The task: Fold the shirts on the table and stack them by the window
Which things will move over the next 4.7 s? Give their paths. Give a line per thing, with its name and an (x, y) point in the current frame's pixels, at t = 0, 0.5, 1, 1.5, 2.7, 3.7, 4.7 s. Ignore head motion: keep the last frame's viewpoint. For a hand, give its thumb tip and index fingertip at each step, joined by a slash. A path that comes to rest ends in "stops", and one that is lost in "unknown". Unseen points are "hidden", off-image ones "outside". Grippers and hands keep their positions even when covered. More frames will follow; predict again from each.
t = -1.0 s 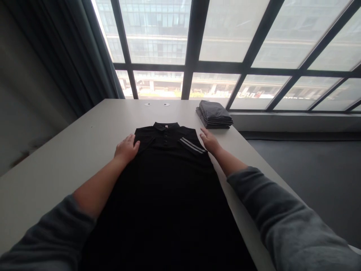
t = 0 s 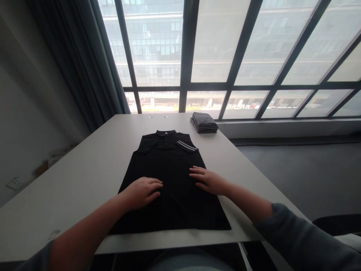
left hand: (159, 194)/(164, 187) (190, 159)/(186, 153) (194, 237)/(204, 217) (145, 184)/(145, 173) (155, 225)/(163, 202) (143, 199)/(144, 189) (147, 185)/(143, 174)
right hand: (197, 184)/(188, 176) (196, 164)/(190, 163) (197, 162)/(193, 160) (198, 163)/(193, 162) (186, 205)/(176, 187) (159, 191)/(147, 186) (148, 172)/(141, 162)

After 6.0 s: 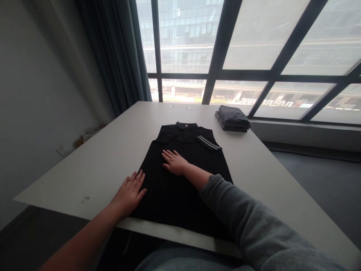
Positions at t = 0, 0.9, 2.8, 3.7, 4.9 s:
black polo shirt: (183, 162) (183, 162) (174, 164) (190, 166) (184, 158)
left hand: (143, 189)/(145, 175) (132, 201)/(134, 184) (129, 201)/(129, 202) (165, 208)/(171, 203) (162, 205)/(172, 192)
right hand: (163, 166)/(161, 155) (213, 180)/(210, 165) (156, 137)/(158, 137) (179, 141)/(179, 137) (172, 131)/(174, 127)

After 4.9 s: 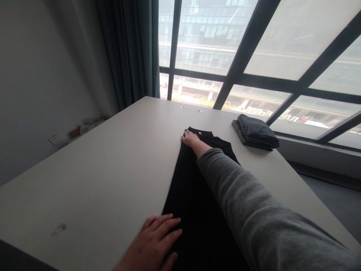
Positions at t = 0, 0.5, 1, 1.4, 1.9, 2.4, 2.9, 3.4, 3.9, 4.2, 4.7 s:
black polo shirt: (199, 179) (197, 177) (205, 183) (207, 184) (215, 187) (208, 186) (198, 183) stops
left hand: (168, 250)/(183, 232) (171, 253)/(186, 229) (173, 259)/(188, 247) outside outside (229, 268)/outside (214, 265)/(221, 259) outside/(229, 268) outside outside outside
right hand: (182, 136)/(185, 131) (182, 133)/(186, 129) (218, 137)/(218, 137) (231, 149)/(226, 145) unknown

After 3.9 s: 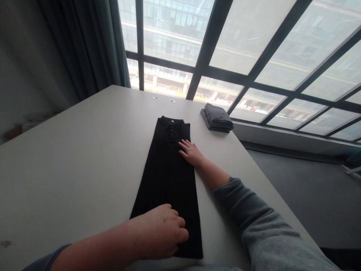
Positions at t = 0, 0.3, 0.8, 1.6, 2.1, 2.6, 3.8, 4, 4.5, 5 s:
left hand: (178, 252)/(176, 243) (178, 252)/(175, 240) (156, 252)/(164, 245) (175, 258)/(172, 259) (177, 239)/(191, 220) (180, 251)/(194, 241) (182, 232)/(194, 228) (177, 205)/(183, 194) (175, 198)/(181, 191) (172, 195)/(174, 193)
right hand: (179, 152)/(178, 143) (186, 161)/(183, 156) (198, 265)/(196, 245) (209, 259)/(206, 264) (202, 250)/(193, 225) (186, 179)/(184, 164) (186, 129)/(185, 128) (181, 130)/(182, 131) (180, 129)/(181, 129) (176, 128)/(177, 128)

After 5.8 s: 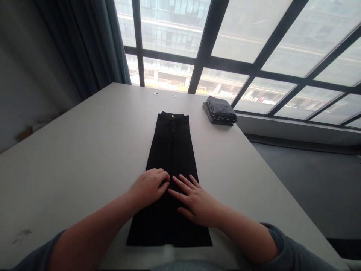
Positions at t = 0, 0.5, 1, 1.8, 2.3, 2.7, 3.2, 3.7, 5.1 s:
left hand: (167, 182)/(168, 183) (168, 139)/(171, 138) (171, 136)/(173, 135) (133, 234)/(137, 221) (135, 243)/(136, 247) (161, 241)/(166, 231) (158, 235)/(165, 235) (169, 238)/(172, 237) (166, 157)/(165, 147)
right hand: (179, 210)/(168, 189) (182, 228)/(169, 199) (186, 234)/(171, 209) (180, 228)/(167, 214) (178, 226)/(168, 214) (170, 176)/(166, 168) (171, 140)/(168, 140) (172, 143)/(168, 135) (172, 253)/(153, 231)

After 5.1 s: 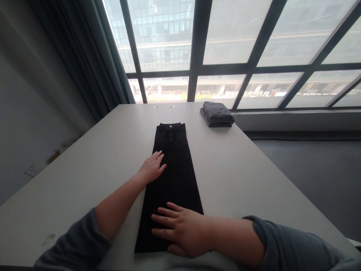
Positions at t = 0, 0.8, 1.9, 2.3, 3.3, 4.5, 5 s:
black polo shirt: (171, 169) (171, 169) (169, 173) (170, 175) (170, 162) (171, 158) (171, 158)
left hand: (165, 165)/(164, 156) (166, 162)/(167, 152) (135, 242)/(141, 238) (140, 238)/(148, 237) (151, 164)/(152, 161) (160, 194)/(165, 191) (155, 163)/(156, 158)
right hand: (168, 255)/(150, 234) (180, 189)/(174, 174) (208, 252)/(199, 243) (206, 241)/(196, 241) (191, 162)/(187, 160) (189, 202)/(177, 188) (187, 169)/(184, 163)

